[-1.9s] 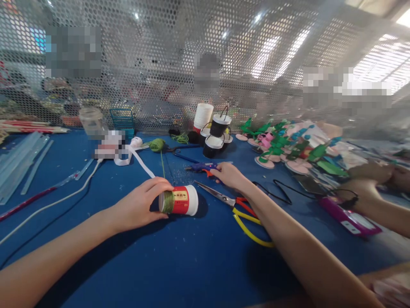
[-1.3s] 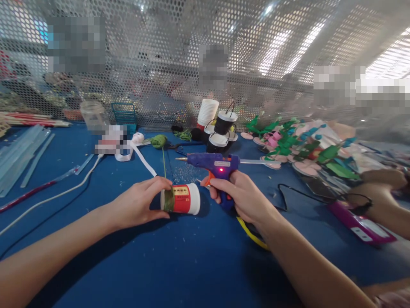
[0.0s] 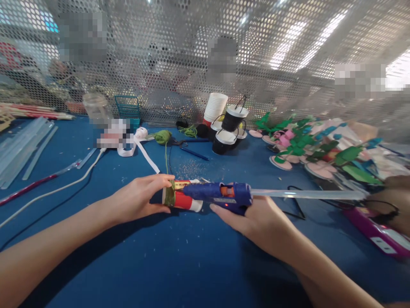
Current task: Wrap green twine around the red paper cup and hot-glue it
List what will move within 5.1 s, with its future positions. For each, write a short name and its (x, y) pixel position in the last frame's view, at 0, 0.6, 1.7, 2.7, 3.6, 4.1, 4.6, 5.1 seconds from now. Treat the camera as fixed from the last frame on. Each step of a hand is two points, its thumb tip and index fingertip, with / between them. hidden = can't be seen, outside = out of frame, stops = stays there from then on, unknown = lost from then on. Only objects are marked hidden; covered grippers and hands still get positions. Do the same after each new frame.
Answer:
blue hot glue gun: (219, 193) (221, 194) (219, 201) (222, 189) (222, 197) (220, 203) (220, 190) (225, 167)
right hand: (212, 205)/(215, 204) (214, 206)/(217, 208) (218, 213)/(212, 212) (214, 201)/(216, 205) (219, 208)/(214, 210) (220, 213)/(216, 214) (214, 201)/(217, 206) (219, 180)/(224, 177)

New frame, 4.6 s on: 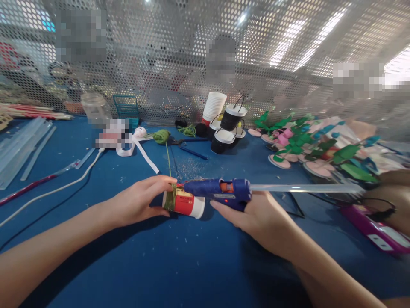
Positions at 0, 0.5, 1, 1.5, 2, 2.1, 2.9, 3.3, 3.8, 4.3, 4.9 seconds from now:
red paper cup: (184, 203) (182, 193) (182, 193) (185, 198) (185, 198) (186, 197) (187, 198) (188, 199) (187, 197) (187, 198) (189, 205)
blue hot glue gun: (218, 189) (223, 166) (212, 158) (223, 166) stops
green twine: (168, 159) (168, 159) (168, 159) (168, 159) (169, 161) (168, 161) (169, 160) (170, 161) (172, 160) (185, 160) (180, 158)
left hand: (168, 210)/(173, 193) (167, 205)/(169, 187) (163, 203)/(169, 190) (164, 204)/(173, 196) (165, 201)/(173, 196) (166, 201)/(172, 197) (168, 202)/(178, 191) (170, 203)/(179, 189) (169, 204)/(176, 187) (174, 213)/(174, 183) (175, 219)/(178, 190)
right hand: (213, 200)/(216, 205) (218, 179)/(222, 176) (214, 163)/(219, 174) (171, 162)/(169, 183) (171, 179)/(171, 180) (171, 178)/(172, 179) (174, 173)/(177, 176) (175, 168)/(179, 182) (176, 173)/(178, 178) (186, 157)/(189, 158) (183, 163)/(185, 165)

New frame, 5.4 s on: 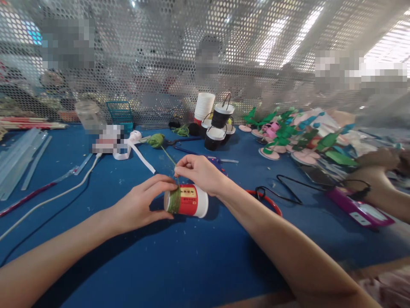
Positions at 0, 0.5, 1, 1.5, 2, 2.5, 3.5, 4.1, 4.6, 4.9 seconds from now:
red paper cup: (187, 201) (187, 198) (186, 197) (186, 198) (185, 199) (180, 188) (176, 188) (173, 188) (171, 187) (169, 192)
green twine: (172, 160) (170, 161) (170, 161) (169, 161) (169, 161) (151, 159) stops
left hand: (172, 213)/(177, 190) (171, 207)/(177, 191) (170, 204)/(180, 193) (170, 204)/(181, 195) (170, 203)/(180, 197) (169, 201)/(170, 176) (165, 191)/(169, 172) (164, 193)/(167, 168) (162, 194)/(167, 172) (162, 192)/(163, 174)
right hand: (174, 170)/(177, 171) (174, 173)/(176, 174) (174, 175)/(175, 177) (174, 177)/(175, 180) (175, 178)/(176, 181) (177, 159)/(177, 172) (176, 185)/(175, 178) (176, 201)/(172, 176) (173, 200)/(173, 176) (173, 204)/(167, 182)

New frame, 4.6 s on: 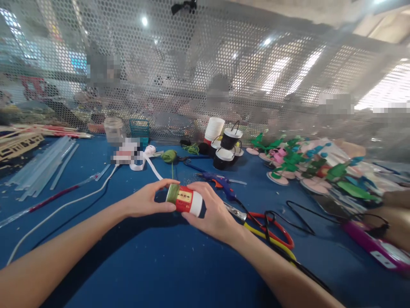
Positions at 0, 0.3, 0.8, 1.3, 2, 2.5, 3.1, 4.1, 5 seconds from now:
blue hot glue gun: (219, 181) (219, 181) (219, 181) (219, 181) (228, 171) (218, 201) stops
left hand: (177, 205)/(181, 185) (176, 204)/(177, 186) (177, 199)/(177, 181) (175, 215)/(176, 190) stops
right hand: (186, 213)/(187, 189) (185, 217)/(182, 194) (185, 211)/(186, 187) (208, 180)/(208, 177) (220, 184)/(219, 183) (211, 212)/(210, 213) (208, 213)/(210, 215) (210, 213)/(208, 212) (212, 213)/(211, 214)

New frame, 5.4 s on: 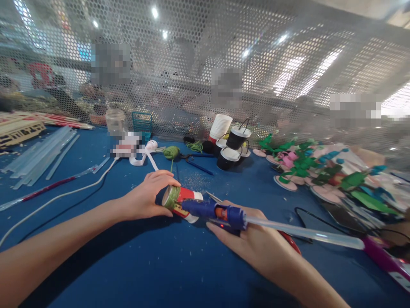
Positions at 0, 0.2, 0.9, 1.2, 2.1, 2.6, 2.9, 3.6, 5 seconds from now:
red paper cup: (182, 202) (182, 204) (183, 205) (182, 204) (184, 203) (183, 201) (184, 201) (171, 195) (192, 207)
blue hot glue gun: (215, 213) (221, 204) (221, 202) (221, 201) (227, 195) (226, 170) (217, 180) (225, 186) hidden
left hand: (171, 213)/(179, 187) (171, 212)/(180, 188) (171, 212)/(180, 189) (171, 212)/(180, 188) (170, 212)/(179, 188) (170, 213)/(178, 187) (172, 213)/(180, 183) (176, 208)/(183, 178) (181, 216)/(189, 169)
right hand: (211, 220)/(211, 223) (212, 213)/(213, 216) (214, 212)/(211, 213) (214, 213)/(212, 215) (215, 208)/(218, 214) (222, 175)/(229, 185) (221, 180)/(226, 187) (171, 193)/(174, 184) (180, 183)/(179, 191)

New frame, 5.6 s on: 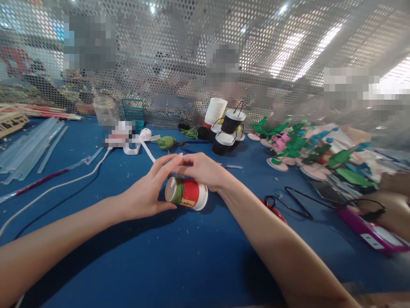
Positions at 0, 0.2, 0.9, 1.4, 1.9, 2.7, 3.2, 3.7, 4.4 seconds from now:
red paper cup: (187, 193) (185, 190) (186, 191) (189, 187) (188, 186) (190, 190) (190, 191) (185, 182) (187, 200)
green twine: (173, 152) (179, 165) (180, 163) (179, 157) (177, 158) (176, 159) (175, 159) (171, 161) (171, 161)
left hand: (175, 203)/(182, 156) (176, 201)/(174, 149) (177, 201)/(177, 159) (178, 199)/(182, 158) (176, 195)/(183, 163) (174, 195)/(189, 176) (174, 197)/(189, 180) (176, 194)/(177, 168) (174, 213)/(182, 185)
right hand: (172, 170)/(171, 173) (177, 161)/(178, 164) (178, 158)/(181, 158) (178, 161)/(181, 161) (177, 165)/(181, 164) (176, 168)/(180, 170) (176, 168)/(180, 171) (184, 167)/(184, 164) (189, 179)/(189, 177)

